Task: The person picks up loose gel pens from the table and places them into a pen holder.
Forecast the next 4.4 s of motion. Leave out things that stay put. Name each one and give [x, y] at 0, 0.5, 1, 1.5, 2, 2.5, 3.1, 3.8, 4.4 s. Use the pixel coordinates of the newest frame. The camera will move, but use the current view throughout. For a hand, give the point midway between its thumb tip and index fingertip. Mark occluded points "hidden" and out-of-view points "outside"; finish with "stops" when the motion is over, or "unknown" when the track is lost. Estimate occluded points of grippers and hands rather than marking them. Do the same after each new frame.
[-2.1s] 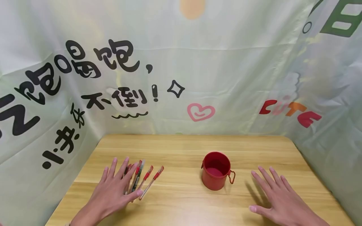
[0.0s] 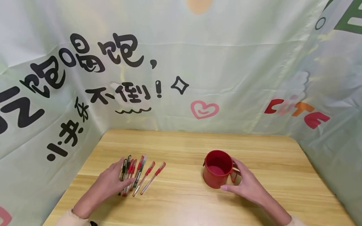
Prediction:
red pen holder cup: [217, 169] [218, 169] [216, 168] [214, 169] [209, 172] [204, 172] stops
black gel pen: [123, 176] [123, 176] [123, 176] [123, 176] [123, 175] [122, 175] [122, 175] [133, 165] [158, 157]
left hand: [131, 169] [126, 170] [124, 173] [125, 173] [127, 175] [126, 177] [126, 173] [137, 161] [163, 156]
right hand: [228, 172] [223, 171] [222, 170] [219, 171] [213, 174] [208, 174] stops

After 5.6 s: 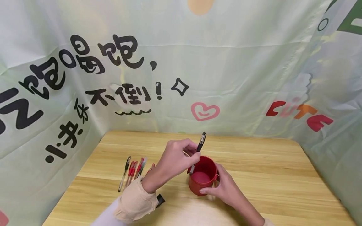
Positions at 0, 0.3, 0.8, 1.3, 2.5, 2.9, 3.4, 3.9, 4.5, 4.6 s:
black gel pen: [197, 153] [205, 150] [207, 159] [208, 165] [210, 170] [209, 171] [207, 169] stops
left hand: [203, 154] [209, 152] [211, 159] [212, 166] [213, 174] [211, 176] [212, 172] [211, 161] [199, 150] [195, 149]

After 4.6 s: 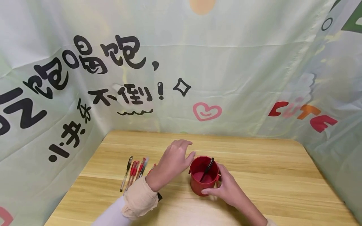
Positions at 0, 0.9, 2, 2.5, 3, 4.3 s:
red gel pen: hidden hidden hidden hidden [163, 169] [169, 160]
left hand: [197, 149] [176, 155] [166, 168] [166, 169] [165, 169] [172, 163]

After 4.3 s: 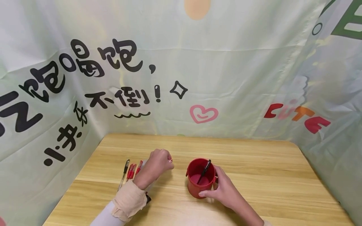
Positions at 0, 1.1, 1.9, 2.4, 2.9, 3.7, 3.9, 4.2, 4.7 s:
red gel pen: [166, 162] [179, 152] [191, 152] [201, 159] [202, 164] [202, 170] stops
left hand: [169, 165] [189, 148] [203, 144] [211, 151] [212, 157] [213, 164] [213, 165] stops

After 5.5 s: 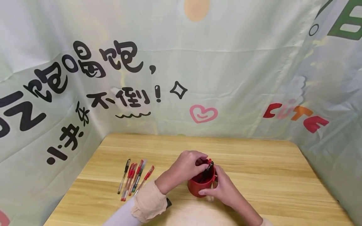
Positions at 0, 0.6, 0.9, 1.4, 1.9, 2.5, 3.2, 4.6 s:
red gel pen: [143, 182] hidden hidden hidden hidden hidden [149, 171] [152, 168]
left hand: [212, 162] [199, 154] [190, 153] [175, 154] [164, 159] [156, 165] [149, 171] [157, 168]

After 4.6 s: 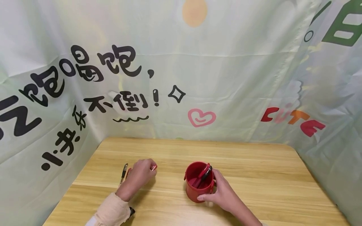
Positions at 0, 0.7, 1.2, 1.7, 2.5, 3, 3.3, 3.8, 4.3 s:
red gel pen: [150, 173] [161, 164] [173, 157] [181, 154] [194, 157] [199, 163] [199, 166] [198, 171] [198, 172]
left hand: [155, 172] [170, 160] [185, 152] [193, 149] [207, 150] [210, 157] [210, 160] [208, 165] [207, 167]

